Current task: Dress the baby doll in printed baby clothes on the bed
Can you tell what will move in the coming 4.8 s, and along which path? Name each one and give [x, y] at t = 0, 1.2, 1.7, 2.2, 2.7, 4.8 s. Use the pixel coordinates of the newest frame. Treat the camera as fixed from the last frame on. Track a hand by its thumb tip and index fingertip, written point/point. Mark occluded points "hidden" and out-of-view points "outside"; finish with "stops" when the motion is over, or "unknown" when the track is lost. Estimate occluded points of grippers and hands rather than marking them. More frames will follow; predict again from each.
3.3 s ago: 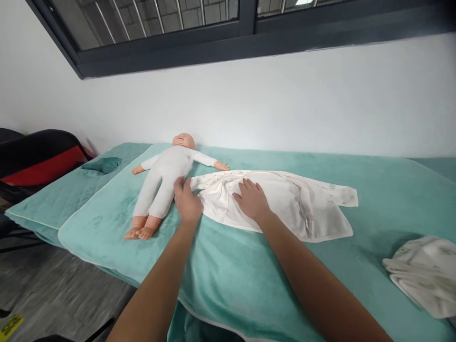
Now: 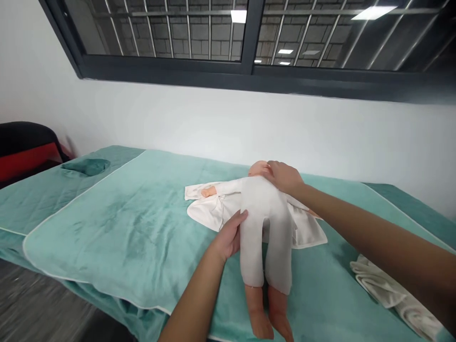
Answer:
printed baby shirt: [239, 209] [236, 212] [234, 211] [236, 209] [237, 206] [253, 202]
left hand: [249, 212]/[255, 210] [209, 190]/[210, 191] [215, 190]/[214, 194] [218, 191]/[219, 190] [232, 184]/[233, 185] [258, 236]/[269, 238]
right hand: [260, 173]/[264, 171] [221, 189]/[226, 187] [221, 190]/[228, 188] [268, 167]/[266, 170] [278, 186]/[281, 185] unknown

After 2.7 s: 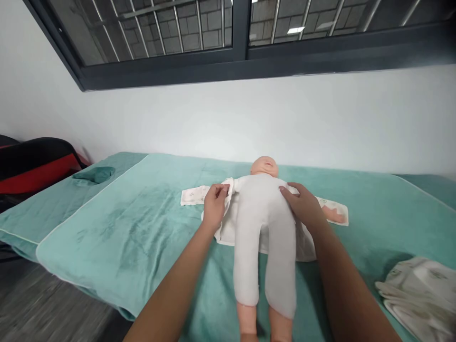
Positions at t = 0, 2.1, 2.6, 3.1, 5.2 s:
baby doll: [264, 209] [254, 217] [254, 217] [254, 217] [251, 215]
printed baby shirt: [232, 214] [249, 210] [246, 212] [242, 212] [278, 221]
left hand: [227, 188]/[228, 189] [251, 253]/[265, 256] [227, 254]/[228, 250] [197, 200]/[196, 189] [255, 172]/[257, 167]

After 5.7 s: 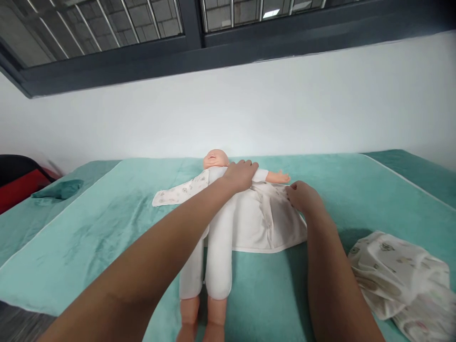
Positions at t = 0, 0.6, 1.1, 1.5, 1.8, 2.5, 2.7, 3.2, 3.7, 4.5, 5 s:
baby doll: [217, 214] [207, 218] [215, 216] [210, 223] stops
printed baby shirt: [256, 217] [256, 208] [234, 205] [213, 209] [197, 217] [203, 217] stops
printed baby pants: [403, 280] [403, 280] [403, 280] [403, 280] [403, 280] [403, 280] [403, 280] [360, 262] [298, 315] outside hidden
left hand: [250, 179]/[254, 173] [240, 184]/[245, 177] [235, 167]/[237, 168] [194, 198]/[198, 195] [137, 265]/[145, 255] outside outside outside/[199, 309] [223, 319]/[221, 288] outside unknown
right hand: [286, 189]/[288, 194] [295, 168]/[288, 176] [247, 211]/[233, 186] [229, 206]/[230, 198] [223, 238]/[231, 241] outside/[338, 322] [396, 341]/[419, 301] [385, 310]/[378, 292] [332, 337]/[313, 323] outside/[221, 328] unknown

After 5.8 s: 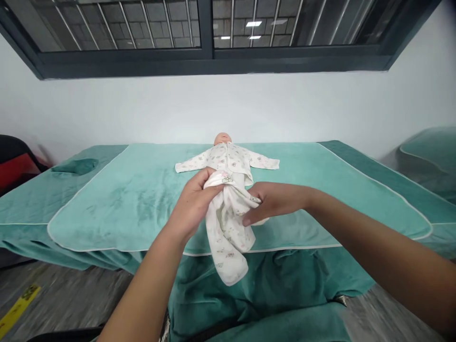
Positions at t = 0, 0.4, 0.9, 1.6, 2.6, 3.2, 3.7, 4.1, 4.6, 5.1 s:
printed baby pants: [229, 220] [237, 224] [243, 240] [237, 240] [238, 227] [236, 208] [236, 200] [232, 200] [228, 197] [229, 197]
left hand: [226, 183]/[222, 184] [232, 197]/[231, 193] [233, 221]/[234, 215] [236, 214]/[236, 210] [247, 204]/[250, 200] [248, 181]/[243, 179] [235, 168]/[238, 163] [235, 174]/[232, 175] [223, 168]/[229, 170] [230, 168]/[231, 169]
right hand: [246, 224]/[245, 220] [240, 195]/[235, 195] [243, 209]/[234, 213] [245, 212]/[243, 214] [252, 194]/[251, 196] [252, 176]/[249, 178] [254, 173]/[249, 173] [250, 171]/[250, 173] [235, 173]/[233, 166] [236, 168]/[233, 166]

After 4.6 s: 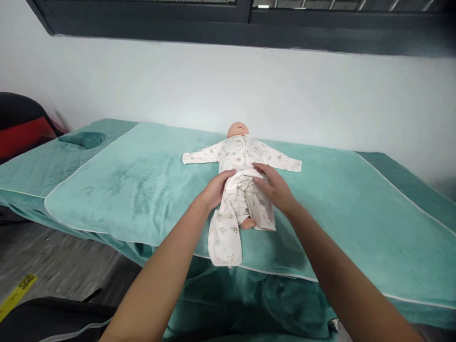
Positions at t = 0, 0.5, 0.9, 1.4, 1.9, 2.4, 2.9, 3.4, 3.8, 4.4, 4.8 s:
printed baby pants: [238, 207] [239, 209] [238, 209] [240, 209] [243, 206] [248, 205] [248, 201] [248, 202] [255, 208] [251, 226] [252, 226]
left hand: [238, 172]/[245, 175] [248, 175]/[248, 175] [247, 172]/[246, 175] [249, 180]/[250, 176] [246, 177]/[244, 174] [252, 190]/[249, 174] [245, 180]/[245, 175] [242, 183]/[240, 173] [248, 201]/[246, 196] [239, 234]/[237, 230] [235, 229]/[237, 230]
right hand: [252, 180]/[250, 170] [254, 175]/[250, 171] [244, 186]/[238, 178] [244, 188]/[237, 179] [249, 186]/[240, 174] [247, 171]/[241, 171] [245, 182]/[238, 172] [244, 189]/[236, 178] [245, 195]/[242, 190] [242, 212]/[243, 203] [241, 212]/[243, 205]

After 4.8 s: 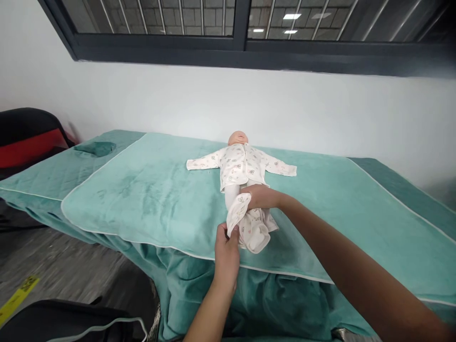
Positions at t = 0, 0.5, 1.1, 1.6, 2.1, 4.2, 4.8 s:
printed baby pants: [251, 223] [247, 212] [244, 213] [240, 207] [243, 210] [243, 203] [244, 204]
left hand: [236, 225]/[237, 227] [230, 203]/[229, 207] [225, 201]/[226, 205] [224, 186]/[226, 187] [230, 213]/[225, 186] [197, 177]/[197, 175] [225, 184]/[225, 187]
right hand: [241, 211]/[243, 205] [242, 203]/[236, 195] [238, 203]/[234, 196] [242, 207]/[234, 195] [239, 199]/[235, 193] unknown

